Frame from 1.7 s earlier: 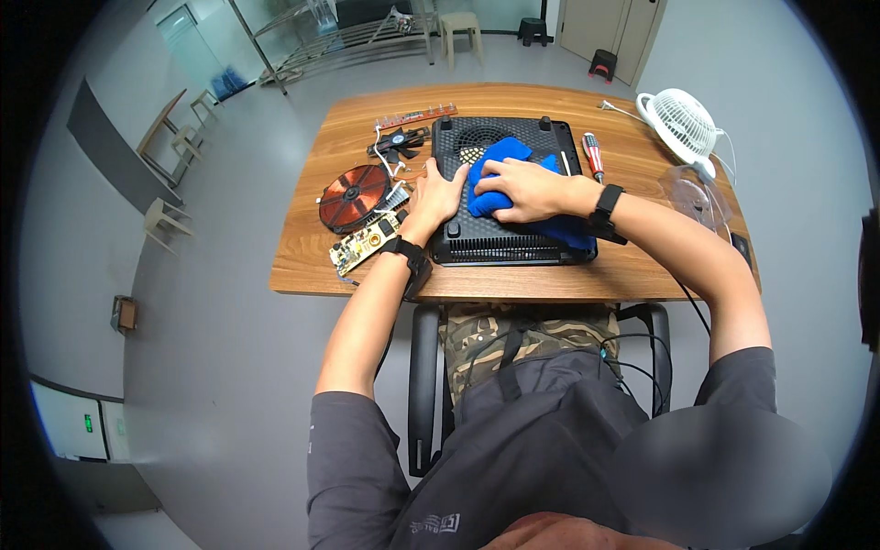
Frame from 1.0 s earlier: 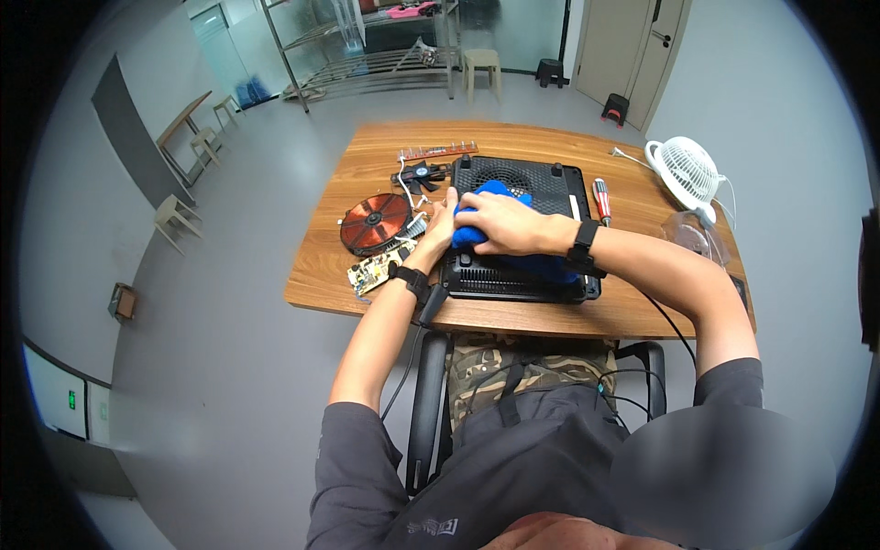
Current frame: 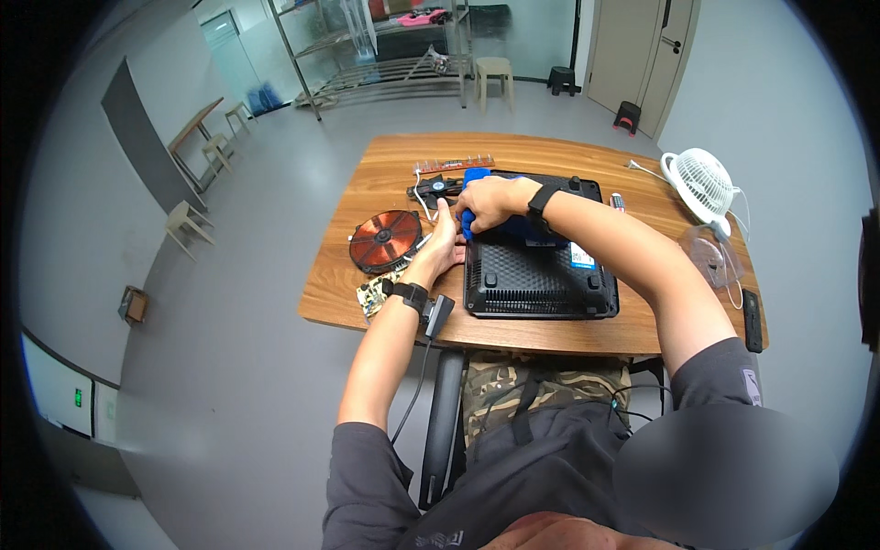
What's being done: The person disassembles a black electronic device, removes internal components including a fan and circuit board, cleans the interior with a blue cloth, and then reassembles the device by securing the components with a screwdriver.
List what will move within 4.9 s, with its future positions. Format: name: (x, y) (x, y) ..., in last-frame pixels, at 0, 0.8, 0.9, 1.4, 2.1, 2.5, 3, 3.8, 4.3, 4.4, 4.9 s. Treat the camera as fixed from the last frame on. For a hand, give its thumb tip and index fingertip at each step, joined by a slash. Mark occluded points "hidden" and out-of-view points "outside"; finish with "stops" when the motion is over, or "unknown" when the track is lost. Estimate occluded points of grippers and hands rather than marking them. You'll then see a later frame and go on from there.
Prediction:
blue cloth: (498, 213) (514, 175) (535, 161) (658, 189) (654, 206) stops
black plastic vented casing: (536, 250) (536, 250) (536, 249) (537, 244) (530, 244) (530, 246) (553, 230) (553, 221) (551, 158) (552, 169) (554, 188)
left hand: (442, 197)/(478, 227) (481, 227)/(483, 232) (481, 227)/(483, 232) (480, 227)/(484, 234) (468, 230)/(472, 235) (471, 229)/(472, 236) (489, 180)/(497, 192) (484, 161)/(497, 180) (543, 94)/(535, 109) (559, 119)/(540, 123) (585, 189)/(578, 175)
right hand: (473, 232)/(460, 216) (483, 153)/(479, 136) (509, 129)/(507, 111) (640, 167)/(641, 148) (600, 200)/(614, 201) (593, 201)/(605, 200) stops

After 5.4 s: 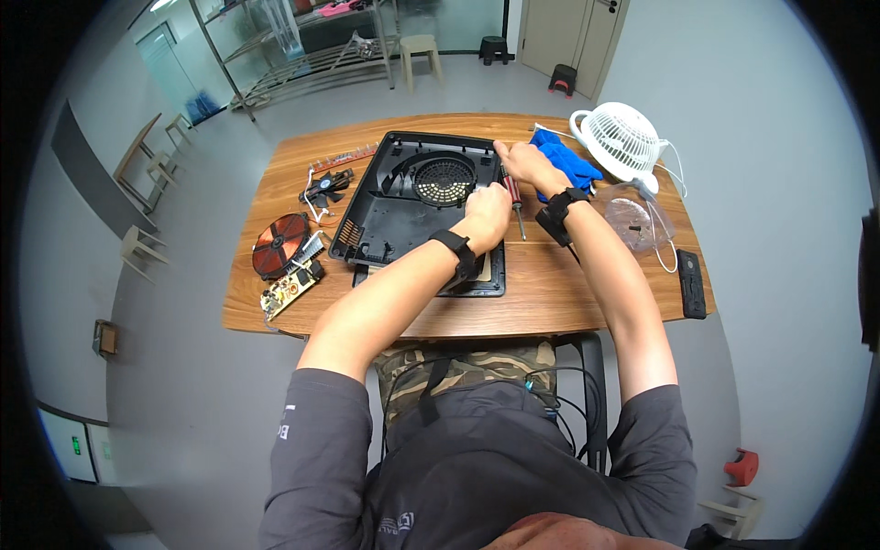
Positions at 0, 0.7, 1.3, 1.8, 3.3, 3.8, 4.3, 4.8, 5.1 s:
black plastic vented casing: (417, 199) (429, 208) (432, 210) (431, 216) (440, 218) stops
round copper induction coil: (280, 243) (280, 243) (280, 243) (280, 243) (280, 243) (280, 244) (273, 234) (281, 218) (282, 219)
left hand: (496, 207)/(493, 202) (387, 182)/(373, 181) (366, 208)/(354, 208) (373, 217)/(361, 217) (261, 262)/(256, 264) (269, 260)/(269, 263) (258, 253)/(255, 249) (279, 279)/(270, 263) (301, 303)/(280, 275)
right hand: (494, 145)/(510, 162) (488, 184)/(507, 170) (496, 172)/(505, 165) (497, 179)/(509, 171) (315, 208)/(331, 199) (299, 224)/(317, 214) (292, 201)/(316, 202) (308, 179)/(319, 203) (308, 182)/(317, 203)

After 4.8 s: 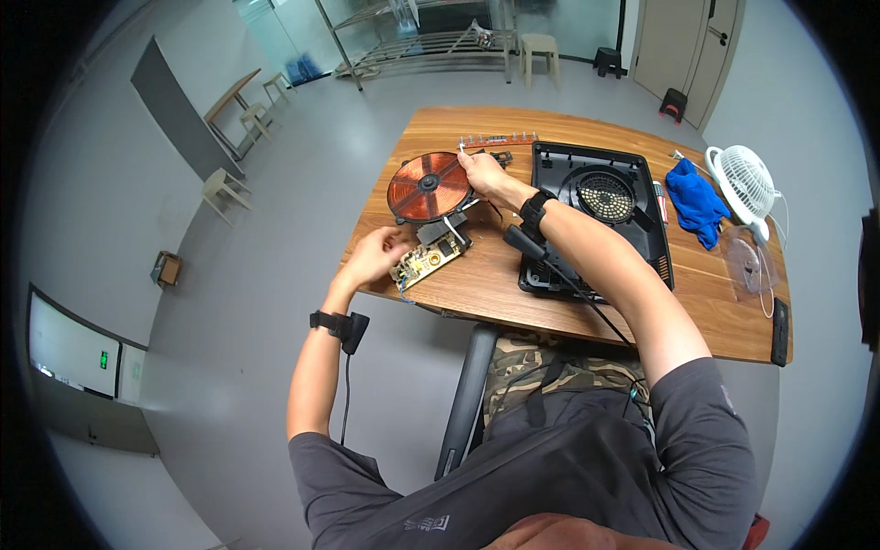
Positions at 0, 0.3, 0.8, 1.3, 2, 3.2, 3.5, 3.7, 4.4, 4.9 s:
round copper induction coil: (429, 184) (430, 186) (441, 167) (564, 137) (597, 178) (597, 192) (602, 195) (609, 192) stops
yellow circuit board: (429, 257) (433, 255) (442, 244) (567, 230) (601, 245) (590, 254) (584, 253) stops
left hand: (407, 249)/(394, 230) (429, 278)/(408, 244) (425, 268)/(407, 239) (534, 247)/(522, 209) (575, 260)/(570, 224) (576, 239)/(575, 226) (526, 246)/(539, 225) (529, 259)/(538, 229) (538, 267)/(544, 229) (542, 266)/(546, 228)
right hand: (457, 152)/(464, 179) (457, 155)/(461, 179) (471, 138)/(470, 158) (595, 110)/(588, 135) (625, 161)/(615, 175) (618, 185)/(630, 188) (602, 184)/(607, 173) (579, 235)/(577, 223) (592, 270)/(574, 233) (593, 266)/(579, 234)

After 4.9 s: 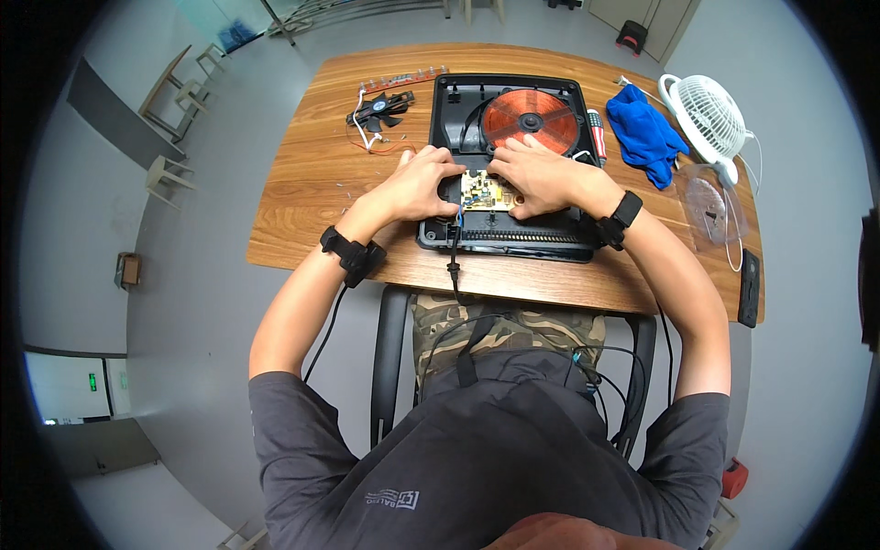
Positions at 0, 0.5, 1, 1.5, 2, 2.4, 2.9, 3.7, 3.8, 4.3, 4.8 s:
red and white screwdriver: (598, 139) (598, 139) (599, 139) (593, 139) (621, 121) (591, 77) (507, 75) (482, 96) (477, 102) (477, 111) (477, 112)
small metal screw: hidden hidden hidden hidden hidden (377, 169) (376, 147) (467, 168) (467, 171) (469, 181) (470, 183)
left hand: (456, 215)/(461, 170) (455, 212)/(461, 168) (454, 210)/(461, 168) (363, 166)/(366, 158) (372, 173)/(373, 165) (379, 173)/(375, 170) (379, 159)/(374, 158) (467, 174)/(466, 172) stops
right hand: (515, 212)/(498, 175) (506, 192)/(497, 165) (584, 111)/(603, 115) (582, 125)/(598, 120) (609, 98)/(631, 95) (574, 48)/(595, 46) (476, 44)/(504, 41) (442, 61)/(469, 50) (436, 68)/(466, 56) (437, 79)/(465, 68) (437, 78)/(465, 67)

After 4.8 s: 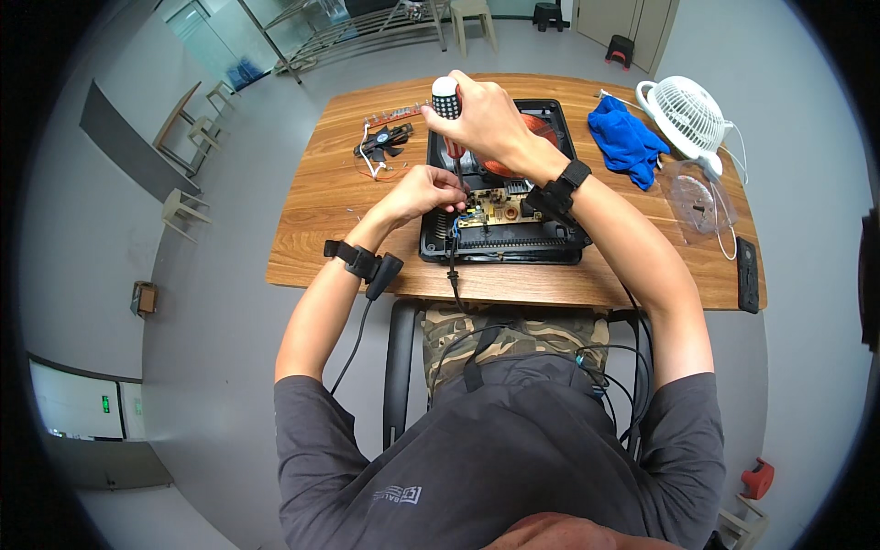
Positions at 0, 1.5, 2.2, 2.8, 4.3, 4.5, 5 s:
left hand: (464, 195)/(467, 194) (461, 236)/(455, 194) (460, 234)/(459, 195) (462, 233)/(457, 194) (461, 169)/(450, 158) (466, 164)/(456, 148) (461, 165)/(447, 157)
right hand: (425, 109)/(449, 97) (435, 110)/(458, 95) (424, 129)/(444, 111) (426, 136)/(444, 114) (440, 138)/(431, 114) (437, 136)/(449, 114) (438, 142)/(446, 117)

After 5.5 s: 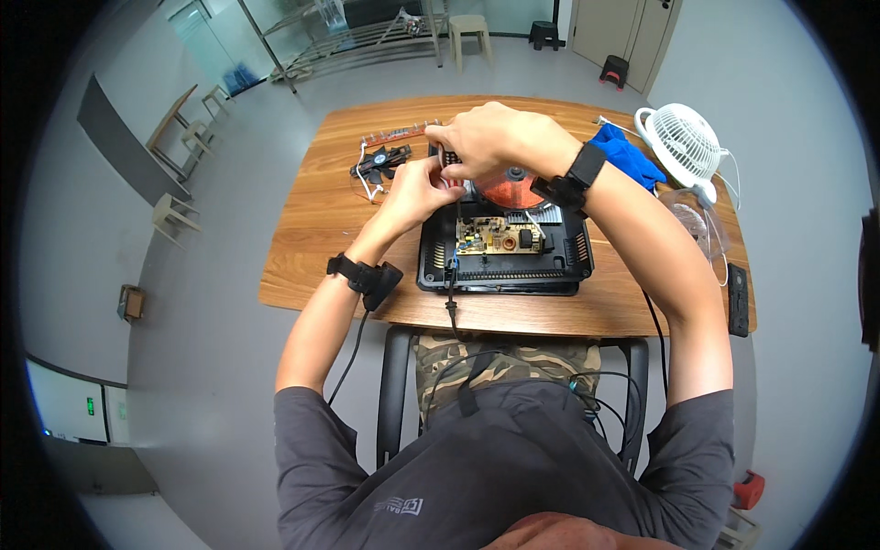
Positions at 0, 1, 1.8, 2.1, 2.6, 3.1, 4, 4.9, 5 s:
small metal screw: hidden hidden hidden hidden hidden hidden (381, 232) (442, 204) (441, 206)
left hand: (461, 192)/(447, 182) (468, 190)/(454, 177) (458, 185)/(456, 167) (463, 193)/(450, 174) (452, 190)/(449, 174) (372, 219)/(373, 214) (380, 233)/(377, 231) (437, 209)/(435, 205) (438, 210)/(436, 206)
right hand: (441, 175)/(444, 141) (438, 164)/(471, 142) (445, 174)/(451, 149) (438, 172)/(459, 159) (449, 172)/(446, 151) (453, 166)/(452, 143) (441, 166)/(430, 143) (443, 154)/(450, 126) (444, 153)/(451, 126)

